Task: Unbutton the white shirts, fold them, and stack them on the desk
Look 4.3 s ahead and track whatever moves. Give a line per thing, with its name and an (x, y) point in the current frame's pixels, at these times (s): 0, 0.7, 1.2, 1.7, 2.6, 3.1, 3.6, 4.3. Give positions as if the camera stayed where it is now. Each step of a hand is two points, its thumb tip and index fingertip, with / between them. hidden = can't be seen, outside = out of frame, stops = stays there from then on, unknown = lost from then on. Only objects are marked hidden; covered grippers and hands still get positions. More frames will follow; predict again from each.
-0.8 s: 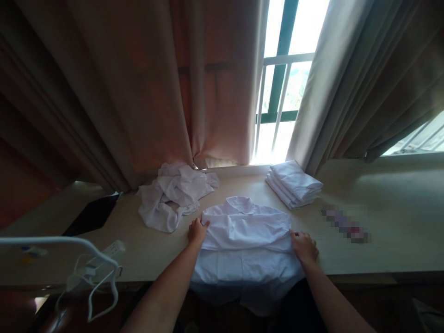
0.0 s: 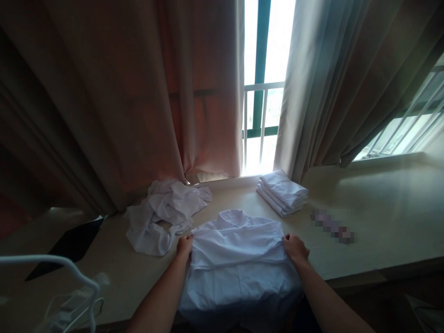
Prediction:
left hand: (196, 233)/(192, 234) (195, 259)/(189, 258) (205, 254)/(204, 247) (216, 264)/(212, 245) (215, 263)/(210, 245) (216, 264)/(211, 245) (217, 267)/(212, 245) (216, 241)/(211, 225)
right hand: (286, 239)/(286, 242) (282, 249)/(285, 246) (277, 248)/(272, 243) (269, 235)/(269, 234) (277, 235)/(279, 235) (282, 238)/(283, 233) (266, 260)/(267, 242) (257, 235)/(259, 222)

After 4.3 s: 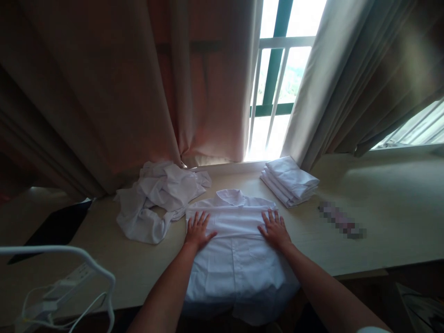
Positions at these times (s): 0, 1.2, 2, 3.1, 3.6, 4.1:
white button-up shirt: (237, 253) (236, 241) (233, 266) (224, 299) (226, 301) (232, 301)
left hand: (216, 232)/(210, 215) (186, 301)/(189, 297) (193, 322)/(195, 318) outside outside outside
right hand: (261, 227)/(264, 213) (254, 206)/(255, 197) (300, 314)/(302, 304) outside outside outside

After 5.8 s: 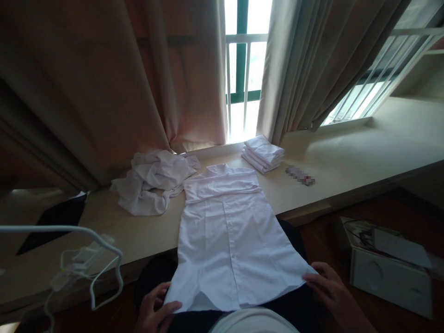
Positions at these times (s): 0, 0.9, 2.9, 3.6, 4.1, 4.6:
white button-up shirt: (228, 229) (222, 177) (217, 220) (215, 217) (216, 208) (215, 210)
right hand: (310, 287)/(303, 280) (248, 146)/(249, 145) (252, 194)/(255, 191) (236, 200)/(239, 191) (217, 221)/(215, 208) (245, 210)/(246, 199)

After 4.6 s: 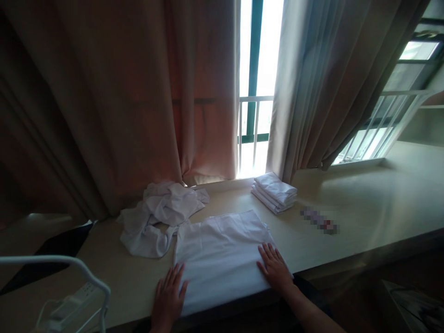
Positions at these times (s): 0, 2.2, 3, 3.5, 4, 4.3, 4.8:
white button-up shirt: (223, 259) (229, 274) (259, 264) (264, 259) (265, 256) (263, 250) (261, 248)
left hand: (185, 282)/(186, 266) (177, 253)/(184, 254) (267, 224)/(262, 228) (272, 232)/(271, 236) (267, 252)/(269, 243) (264, 242)/(266, 237) (250, 237)/(253, 231)
right hand: (259, 264)/(259, 247) outside/(186, 304) (285, 284)/(269, 277) (299, 269)/(288, 274) (300, 261)/(300, 260) (266, 257)/(273, 241) (263, 258)/(273, 240)

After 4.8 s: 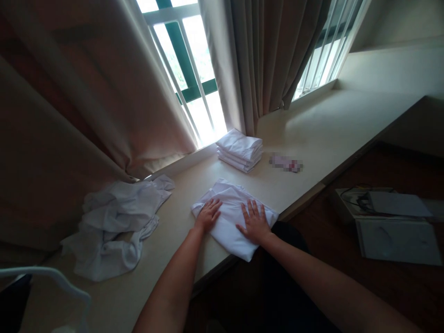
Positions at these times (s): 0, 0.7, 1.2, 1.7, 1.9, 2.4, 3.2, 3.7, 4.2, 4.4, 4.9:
white button-up shirt: (234, 217) (235, 214) (223, 239) (213, 263) (213, 263) (201, 260) (200, 239) (198, 238) (202, 228) (200, 222) (195, 217)
left hand: (221, 211)/(224, 203) (217, 211)/(221, 202) (193, 278)/(209, 252) (183, 317)/(195, 278) (185, 304)/(196, 274) (179, 288)/(185, 278) (174, 258)/(180, 263) (177, 249)/(176, 244) (194, 231)/(189, 219) (191, 225)/(186, 213) (188, 218)/(184, 208)
right hand: (238, 226)/(244, 204) (244, 220)/(247, 201) (231, 246)/(237, 223) (255, 251)/(229, 257) (245, 251)/(225, 260) (236, 264)/(222, 260) (218, 223)/(219, 222) (215, 220)/(213, 209) (202, 235)/(203, 216) (199, 229)/(201, 212) (194, 222)/(196, 205)

